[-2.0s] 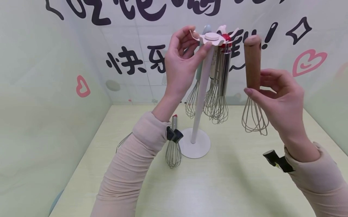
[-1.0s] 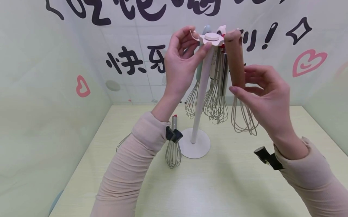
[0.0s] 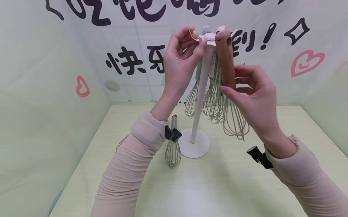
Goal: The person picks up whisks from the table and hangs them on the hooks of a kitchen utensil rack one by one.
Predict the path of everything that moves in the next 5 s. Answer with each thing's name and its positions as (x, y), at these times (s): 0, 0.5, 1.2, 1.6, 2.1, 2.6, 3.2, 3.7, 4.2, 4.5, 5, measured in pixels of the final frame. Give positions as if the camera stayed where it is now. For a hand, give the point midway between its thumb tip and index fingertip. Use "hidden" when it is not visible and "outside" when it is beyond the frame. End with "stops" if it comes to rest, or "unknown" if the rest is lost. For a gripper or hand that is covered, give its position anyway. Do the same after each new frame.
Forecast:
wooden-handled whisk: (229, 84) (225, 87) (220, 88) (217, 89) stops
left hand: (194, 37) (194, 37) (194, 38) (193, 38) (192, 38) (190, 37) (171, 49) (158, 69) (147, 85) (147, 92) (157, 100)
right hand: (221, 78) (217, 75) (214, 77) (212, 80) (214, 81) (221, 77) (236, 61) (238, 41) (227, 35) stops

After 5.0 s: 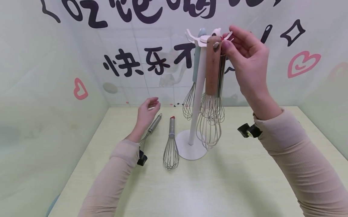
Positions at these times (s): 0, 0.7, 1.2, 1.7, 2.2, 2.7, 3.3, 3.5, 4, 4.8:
small steel whisk with red cap: (171, 142) (171, 142) (171, 142) (172, 141) (173, 140) (172, 140) (170, 139) (170, 136) (170, 130) (169, 112)
left hand: (154, 101) (165, 109) (166, 115) (167, 121) (169, 123) (169, 124) (165, 122) (164, 119) (164, 112) (165, 92)

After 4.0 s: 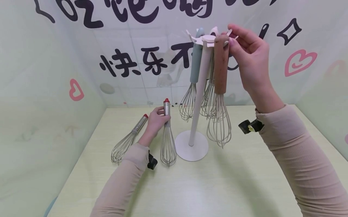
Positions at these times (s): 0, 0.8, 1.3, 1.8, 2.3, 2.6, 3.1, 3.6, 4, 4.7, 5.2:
small steel whisk with red cap: (167, 131) (165, 112) (171, 91) (172, 77) (172, 72) (169, 70) (169, 72) (178, 77) (181, 78) (185, 77) (188, 79)
left hand: (162, 112) (162, 92) (167, 73) (170, 58) (173, 54) (172, 53) (176, 57) (180, 60) (182, 62) (183, 67) (184, 72)

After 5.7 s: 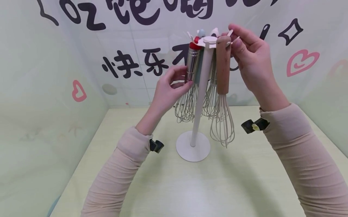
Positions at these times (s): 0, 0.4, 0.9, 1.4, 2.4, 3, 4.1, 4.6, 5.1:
left hand: (185, 76) (183, 75) (167, 81) (156, 97) (149, 113) (148, 117) (149, 123) (149, 125) (150, 126)
right hand: (226, 33) (225, 34) (224, 35) (224, 36) (223, 37) (222, 36) (221, 39) stops

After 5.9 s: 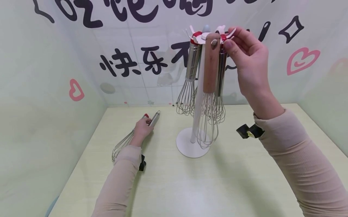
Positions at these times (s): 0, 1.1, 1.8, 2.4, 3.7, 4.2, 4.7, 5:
steel whisk with hanging loop: (147, 133) (145, 123) (148, 110) (158, 90) (170, 82) (172, 83) (174, 84) (174, 85)
left hand: (147, 124) (145, 111) (147, 95) (155, 77) (168, 71) (169, 72) (171, 74) (172, 74)

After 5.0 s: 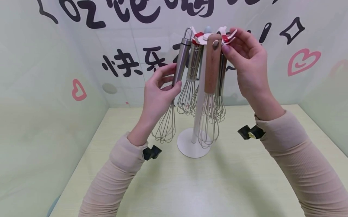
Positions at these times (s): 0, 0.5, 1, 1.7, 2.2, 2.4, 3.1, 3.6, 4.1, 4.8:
steel whisk with hanging loop: (176, 84) (178, 85) (180, 88) (185, 86) (187, 86) stops
left hand: (174, 74) (175, 74) (179, 77) (181, 78) (184, 80) (185, 81) (181, 81) (173, 81) (164, 83) (149, 90)

